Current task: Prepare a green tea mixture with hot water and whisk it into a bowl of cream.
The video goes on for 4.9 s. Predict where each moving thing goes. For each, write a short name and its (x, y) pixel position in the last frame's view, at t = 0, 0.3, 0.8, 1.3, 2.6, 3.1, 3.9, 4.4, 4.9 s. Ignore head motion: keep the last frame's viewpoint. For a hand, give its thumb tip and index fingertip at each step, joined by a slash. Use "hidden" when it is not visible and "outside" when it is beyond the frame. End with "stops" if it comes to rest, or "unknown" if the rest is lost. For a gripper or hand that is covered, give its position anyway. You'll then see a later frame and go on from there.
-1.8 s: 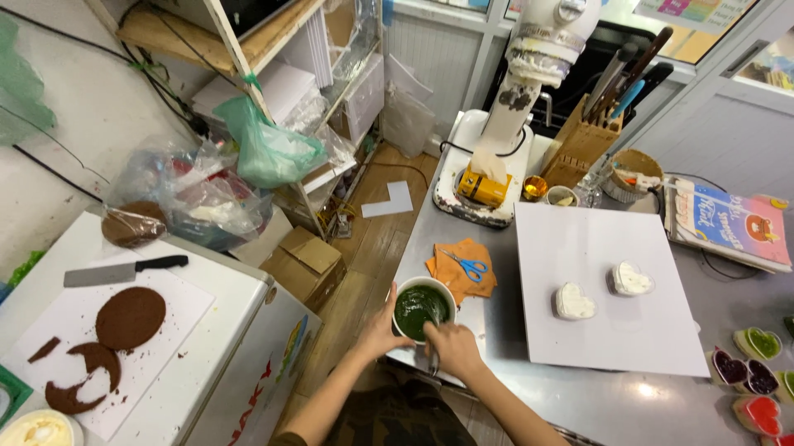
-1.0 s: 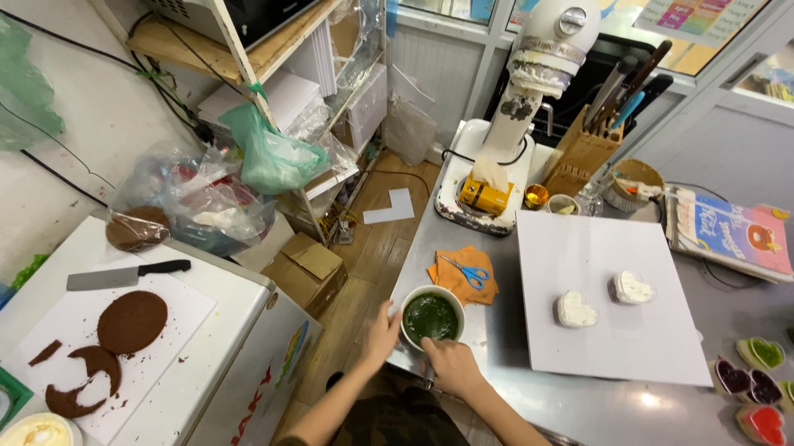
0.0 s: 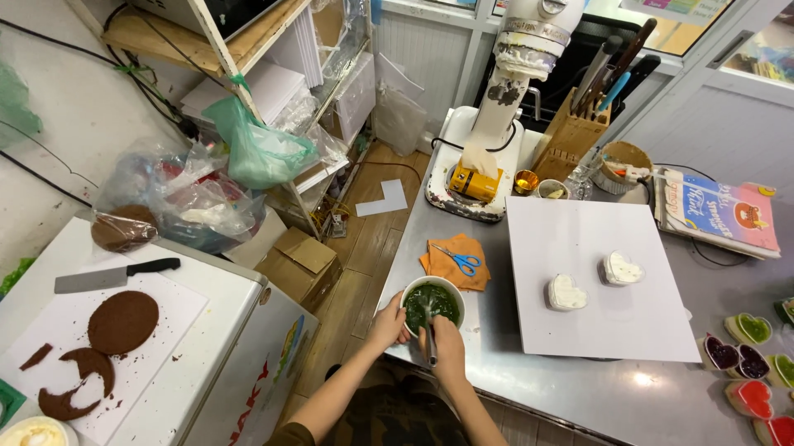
metal whisk: (431, 333) (445, 323) (465, 303) (447, 308) (457, 287) (463, 289) (462, 325) (454, 328) (458, 316)
left hand: (404, 310)/(406, 289) (403, 310)/(405, 289) (404, 308)/(406, 289) (406, 309)/(408, 290) (406, 307)/(406, 288) (404, 308)/(402, 288) (403, 318)/(389, 292) stops
right hand: (424, 328)/(434, 325) (436, 320)/(444, 315) (451, 303)/(455, 310) (440, 302)/(445, 301) (449, 295)/(450, 293) (459, 291)/(456, 294) (451, 329)/(454, 325) (446, 319)/(451, 316) (451, 316)/(459, 315)

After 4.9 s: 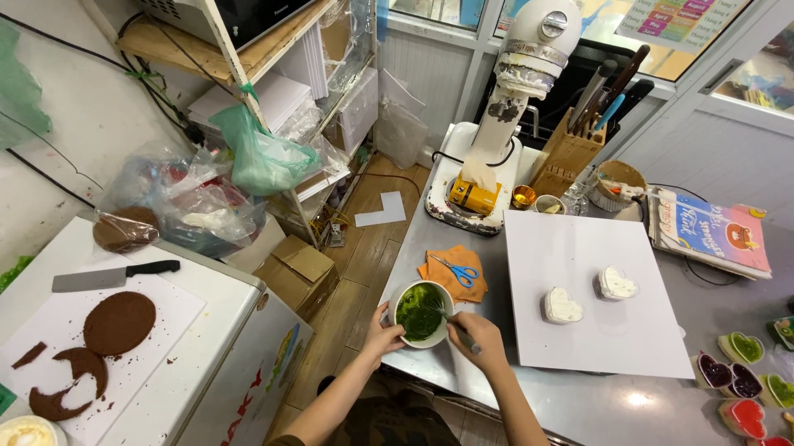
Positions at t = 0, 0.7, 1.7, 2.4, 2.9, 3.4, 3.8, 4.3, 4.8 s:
metal whisk: (457, 327) (442, 360) (439, 357) (432, 360) (457, 333) (453, 329) (456, 327) (455, 329) (440, 344)
right hand: (449, 326)/(457, 326) (439, 359)/(442, 358) (435, 361)/(437, 364) (438, 357)/(440, 354) (445, 338)/(451, 340) (442, 336)/(441, 332) (443, 331)/(447, 329) (443, 336)/(443, 329) (446, 337)/(451, 337)

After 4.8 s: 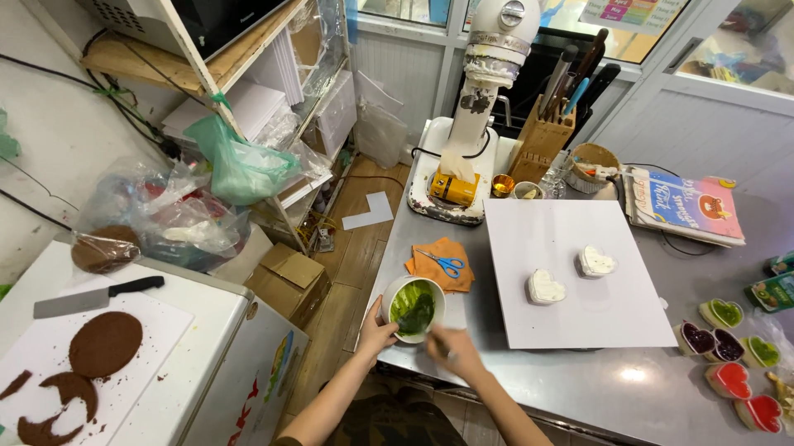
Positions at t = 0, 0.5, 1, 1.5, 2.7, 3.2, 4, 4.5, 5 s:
metal whisk: (432, 338) (430, 344) (436, 341) (444, 333) (452, 335) (451, 328) (437, 342) (448, 326) (436, 335)

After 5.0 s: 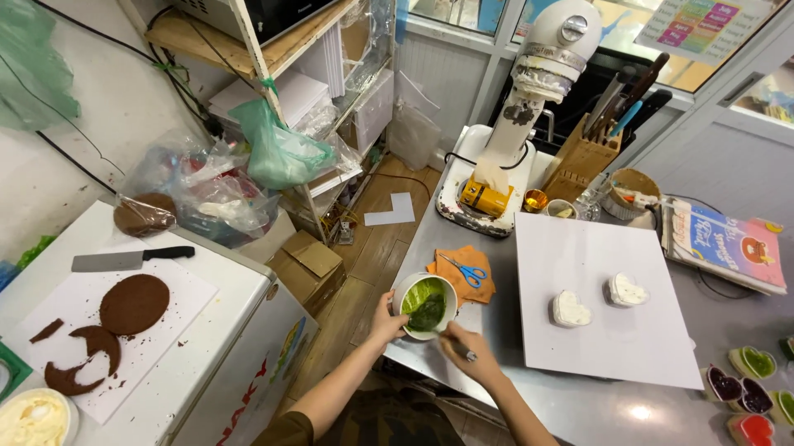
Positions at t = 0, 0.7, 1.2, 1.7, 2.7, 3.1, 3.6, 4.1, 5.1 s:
white bowl of green tea: (424, 305) (425, 296) (426, 277) (416, 289) (413, 288) (411, 289) (413, 295) stops
metal whisk: (450, 338) (443, 341) (446, 322) (437, 328) (436, 326) (435, 324) (446, 328) (436, 338) (441, 328)
left hand: (405, 319)/(394, 291) (404, 311)/(394, 284) (403, 290)/(394, 262) (393, 298)/(387, 267) stops
right hand: (450, 333)/(455, 329) (448, 335)/(452, 327) (451, 317)/(453, 307) (439, 330)/(441, 323) (438, 323)/(443, 316) (437, 322)/(442, 315) (433, 333)/(440, 328) stops

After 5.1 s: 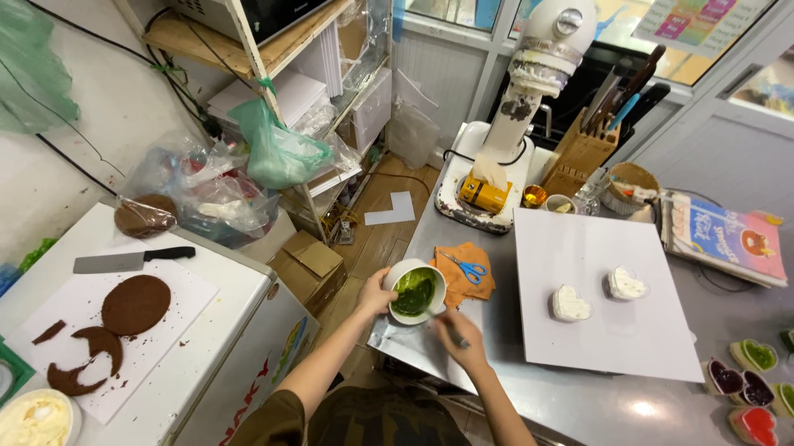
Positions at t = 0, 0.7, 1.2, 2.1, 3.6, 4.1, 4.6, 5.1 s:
metal whisk: (442, 321) (446, 308) (442, 312) (447, 305) (441, 322) (446, 325) (446, 327) (426, 335)
right hand: (431, 330)/(437, 323) (439, 314)/(442, 309) (443, 312)/(444, 306) (445, 301)/(445, 301) (435, 324)/(441, 324) (434, 327)/(439, 328) (438, 329)/(441, 329) (432, 333)/(437, 330)

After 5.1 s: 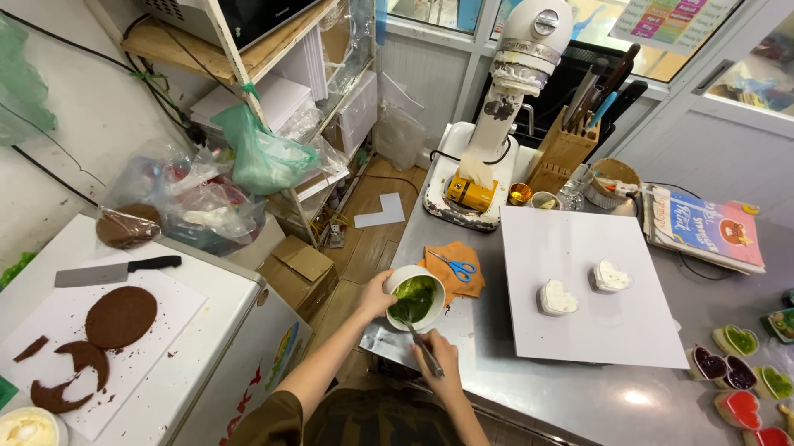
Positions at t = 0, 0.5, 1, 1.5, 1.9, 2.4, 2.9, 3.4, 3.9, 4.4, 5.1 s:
metal whisk: (419, 341) (433, 335) (437, 327) (442, 327) (432, 329) (448, 312) (446, 312) (432, 321) (427, 326) (440, 315) (428, 321)
right hand: (426, 338)/(431, 335) (422, 336)/(430, 337) (424, 332)/(431, 334) (427, 331)/(433, 330) (424, 330)/(431, 327) (434, 322)/(438, 319) (436, 318)/(440, 315) (431, 319)/(437, 316) stops

